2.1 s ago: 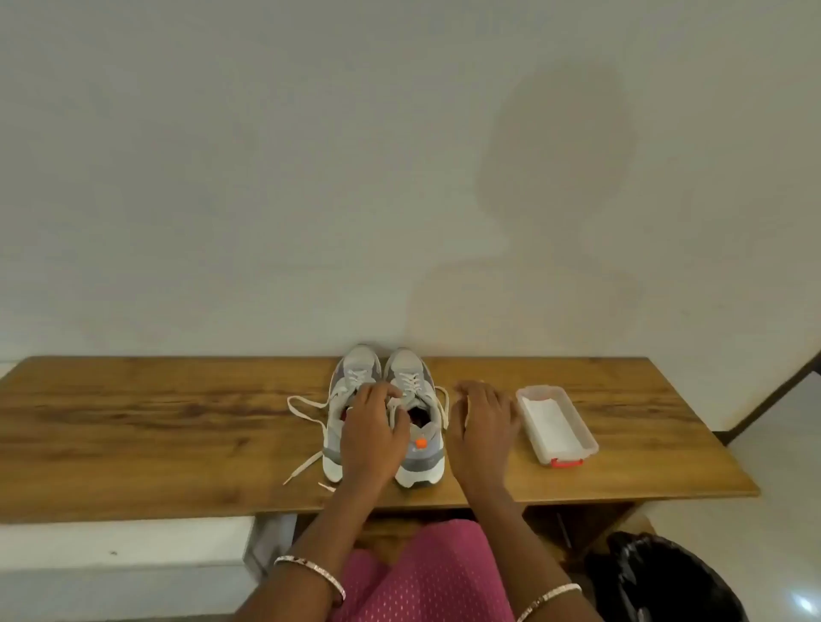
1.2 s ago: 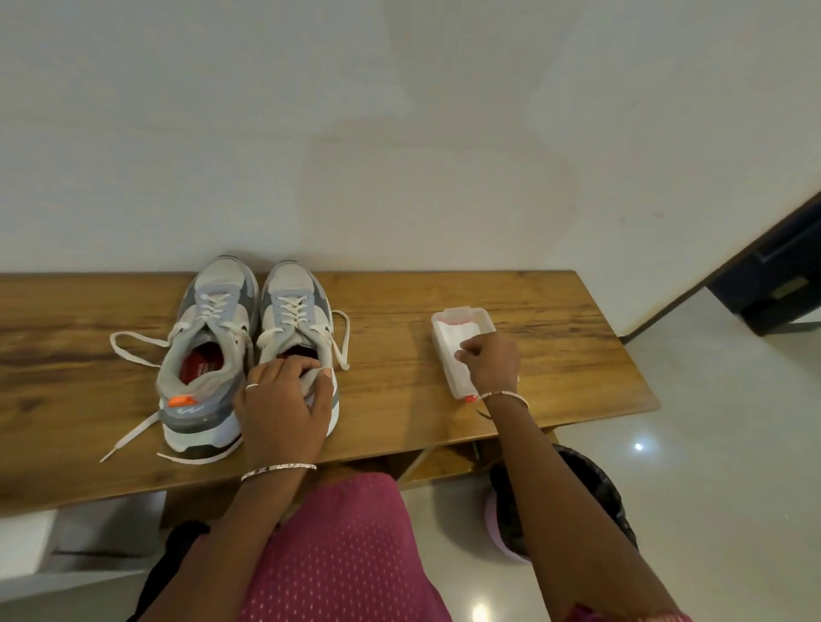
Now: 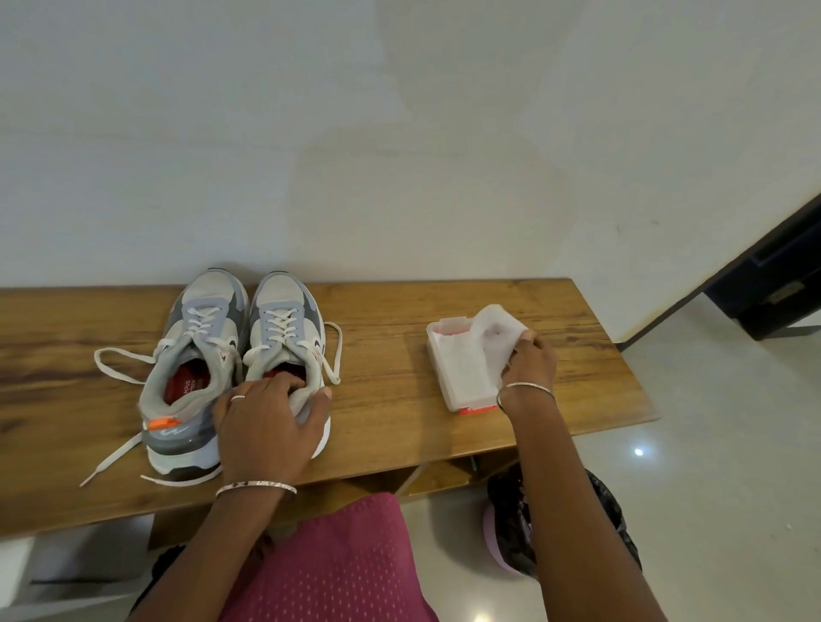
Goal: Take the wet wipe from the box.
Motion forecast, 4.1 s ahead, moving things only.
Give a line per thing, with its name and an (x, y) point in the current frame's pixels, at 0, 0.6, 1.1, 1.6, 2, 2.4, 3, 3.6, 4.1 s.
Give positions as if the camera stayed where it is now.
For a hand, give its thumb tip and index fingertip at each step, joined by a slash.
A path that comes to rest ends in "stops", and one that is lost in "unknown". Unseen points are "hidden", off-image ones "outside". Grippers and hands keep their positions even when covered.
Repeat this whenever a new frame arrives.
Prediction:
white wet wipe: (485, 346) (496, 344) (490, 349) (497, 352) (512, 341) (520, 340) (476, 366) (476, 367) (482, 360)
left hand: (325, 383)/(302, 392) (321, 365)/(312, 380) (495, 389)/(472, 369) (496, 393)/(452, 377) (498, 395)/(454, 377) (497, 394)/(450, 381) (455, 304)/(473, 306) (477, 319)/(475, 320) (471, 305)/(472, 307)
right hand: (525, 337)/(515, 333) (544, 320)/(532, 314) (517, 305)/(513, 318) (542, 316)/(537, 318) (586, 290)/(581, 290) (571, 298)/(559, 311) (495, 352)/(494, 344) (496, 352)/(498, 350) (513, 347)/(515, 349)

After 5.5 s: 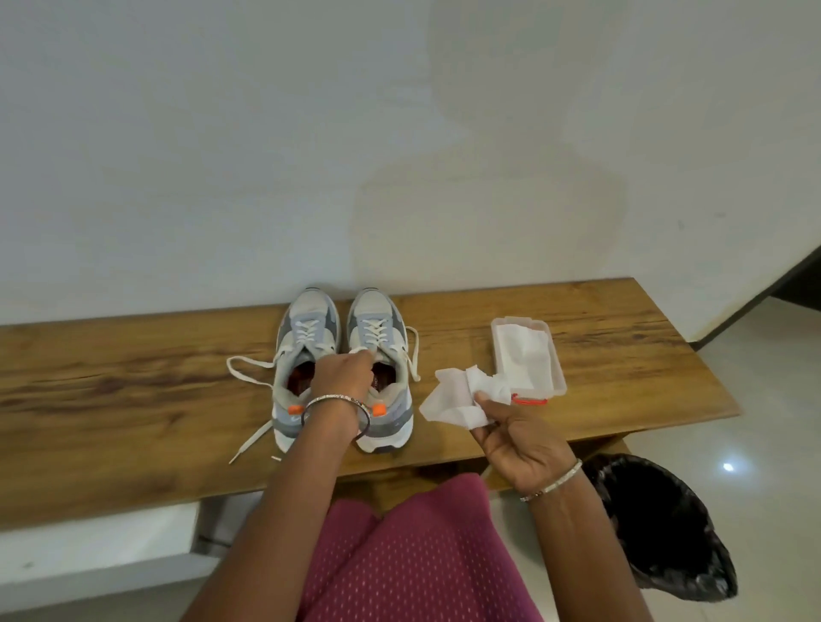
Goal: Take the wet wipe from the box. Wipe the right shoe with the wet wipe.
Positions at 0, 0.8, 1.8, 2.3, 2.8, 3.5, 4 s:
white wet wipe: (459, 396) (439, 374) (453, 400) (448, 428) (493, 418) (439, 449) (450, 447)
grey and white sneaker: (380, 367) (374, 351) (380, 362) (383, 463) (446, 590) (412, 552) (430, 495)
left hand: (376, 350)/(374, 362) (397, 333)/(407, 348) (367, 405)/(380, 370) (356, 486)/(416, 444) (400, 517)/(467, 474) (363, 501)/(434, 463) (373, 481)/(430, 446)
right hand: (472, 399)/(471, 385) (441, 366)/(430, 366) (475, 375)/(477, 355) (412, 558)/(429, 449) (516, 483)/(513, 432) (458, 533)/(436, 479) (460, 496)/(454, 451)

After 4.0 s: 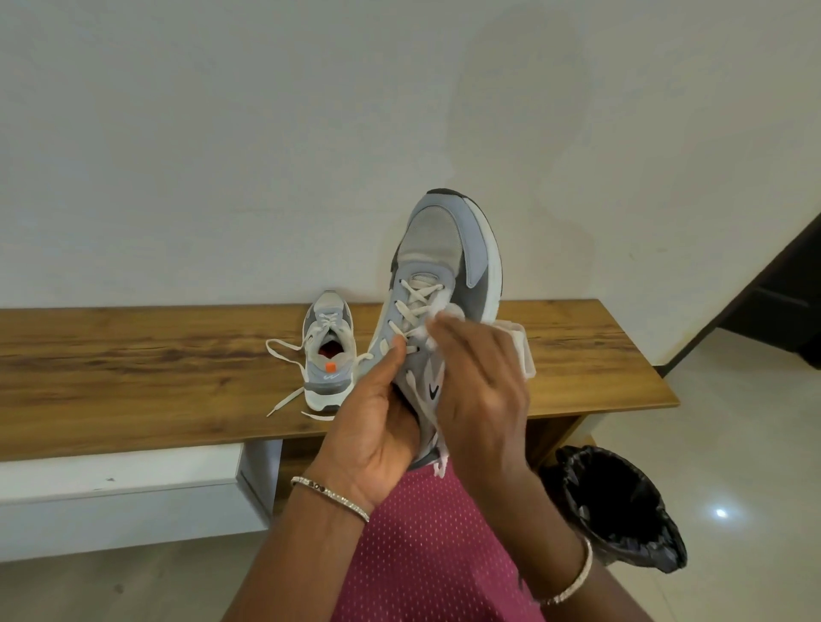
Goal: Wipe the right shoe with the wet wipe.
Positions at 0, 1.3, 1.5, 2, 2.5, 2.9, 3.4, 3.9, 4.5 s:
white wet wipe: (443, 321) (433, 374) (462, 290) (467, 308) (455, 332) (431, 359) (466, 361) (483, 284) (480, 319)
grey and white sneaker: (434, 314) (425, 333) (432, 332) (432, 335) (429, 336) (426, 331) (433, 348) (440, 347) (438, 354)
left hand: (401, 343)/(431, 340) (401, 337)/(433, 339) (418, 341)/(442, 339) (417, 349)/(436, 341) (417, 356)/(433, 347) (405, 350)/(430, 348) (409, 351)/(429, 350) (417, 350)/(435, 351) (419, 351)/(436, 351)
right hand: (447, 344)/(445, 325) (456, 385)/(445, 364) (484, 306)/(480, 282) (477, 323)/(483, 297) (473, 345)/(471, 320) (442, 382)/(430, 364) (481, 368)/(478, 347) (492, 325)/(492, 300) (486, 348)/(482, 322)

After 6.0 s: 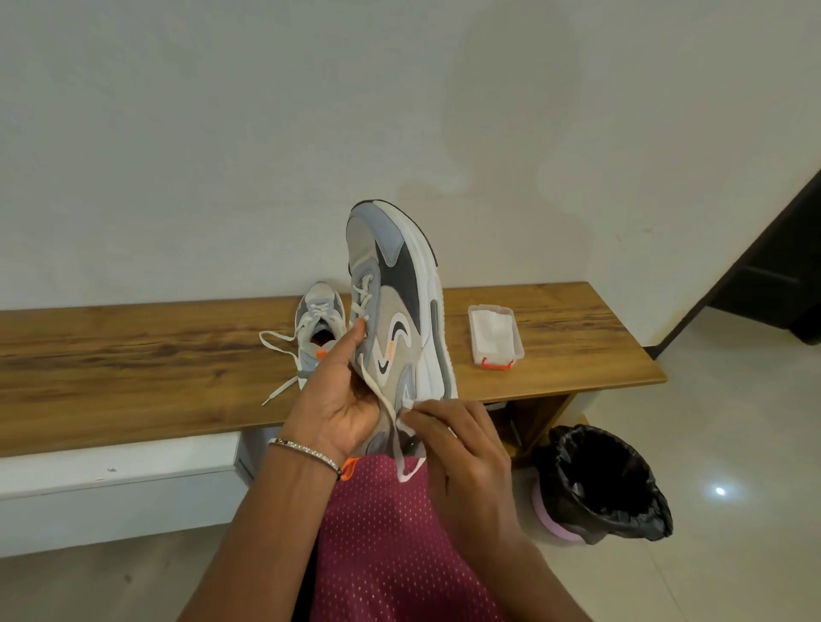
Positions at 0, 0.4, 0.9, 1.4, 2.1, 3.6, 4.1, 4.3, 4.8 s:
white wet wipe: (407, 414) (416, 380) (432, 341) (415, 371) (448, 291) (430, 325) (434, 335) (442, 317) (439, 356)
grey and white sneaker: (395, 327) (389, 325) (393, 333) (384, 303) (414, 325) (403, 346) (392, 348) (398, 347) (390, 352)
left hand: (370, 319)/(389, 319) (363, 317)/(389, 318) (365, 322)/(396, 323) (357, 304)/(395, 307) (400, 342)/(419, 332) (388, 352)/(400, 343) (374, 354)/(391, 345) (380, 354)/(398, 348) (371, 354)/(386, 346)
right hand: (424, 421)/(412, 411) (439, 385)/(430, 370) (451, 352)/(446, 336) (435, 367)/(428, 353) (472, 296)/(472, 279) (442, 332)/(442, 318) (444, 351)/(440, 332) (457, 324)/(452, 307) (448, 376)/(447, 349)

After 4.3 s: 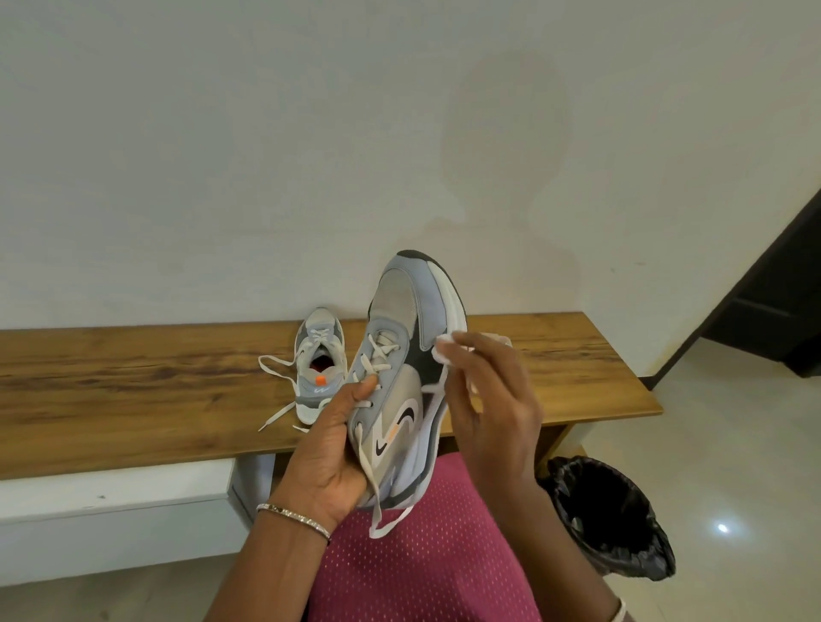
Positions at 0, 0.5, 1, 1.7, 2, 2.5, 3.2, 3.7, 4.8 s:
white wet wipe: (443, 348) (439, 386) (480, 302) (464, 379) (491, 326) (479, 327) (454, 353) (466, 347) (488, 363)
grey and white sneaker: (399, 376) (391, 381) (411, 391) (418, 395) (419, 397) (402, 403) (391, 407) (392, 398) (411, 372)
left hand: (382, 383)/(399, 377) (373, 383)/(387, 375) (390, 401)/(398, 387) (407, 409)/(411, 394) (415, 411)/(414, 392) (412, 416)/(399, 391) (416, 410)/(404, 385) (420, 414)/(398, 384) (402, 397)/(407, 378)
right hand: (458, 355)/(453, 338) (448, 406)/(447, 379) (492, 321)/(493, 293) (472, 396)/(474, 375) (506, 342)/(504, 323) (500, 339)/(498, 320) (451, 369)/(465, 349) (476, 357)/(475, 342) (502, 357)/(497, 342)

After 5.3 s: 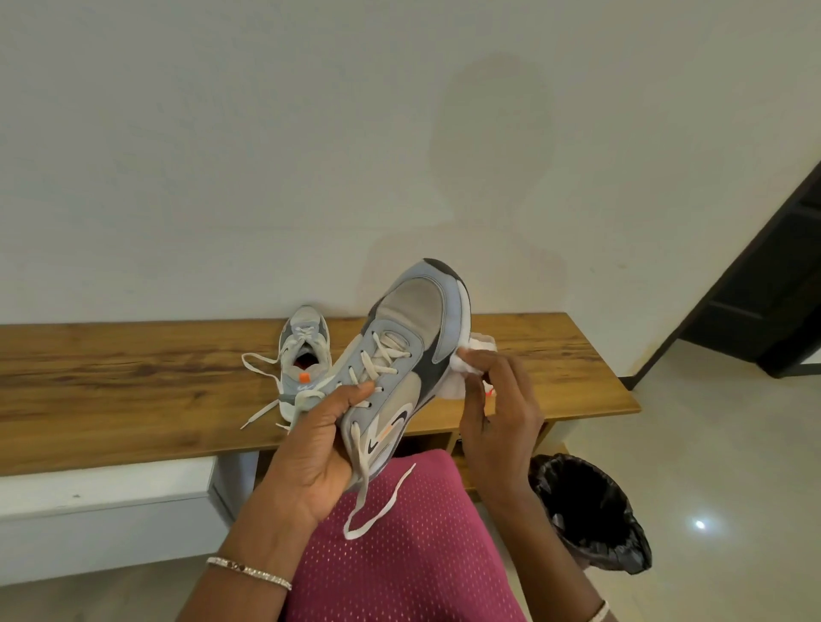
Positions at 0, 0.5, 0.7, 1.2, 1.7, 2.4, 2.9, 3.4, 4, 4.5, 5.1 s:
white wet wipe: (460, 368) (475, 296) (466, 353) (469, 324) (463, 349) (459, 329) (453, 336) (453, 322) (472, 309) (408, 316) (412, 312)
grey and white sneaker: (387, 368) (373, 380) (359, 372) (350, 384) (362, 377) (327, 382) (322, 385) (318, 388) stops
left hand: (374, 390)/(379, 371) (370, 401)/(357, 372) (363, 395)/(352, 364) (380, 411)/(356, 364) (338, 361)/(362, 352) (369, 380)/(363, 367) (374, 385)/(364, 387) (381, 392)/(372, 381) (387, 387)/(370, 368) (389, 404)/(384, 385) (390, 396)/(382, 381)
right hand: (472, 368)/(467, 354) (500, 305)/(481, 289) (487, 344)/(479, 325) (477, 328)/(473, 311) (481, 358)/(479, 344) (480, 345)/(476, 326) (472, 341)/(472, 325) (457, 331)/(463, 313) (477, 319)/(481, 302) (434, 330)/(432, 311) (402, 344)/(399, 328)

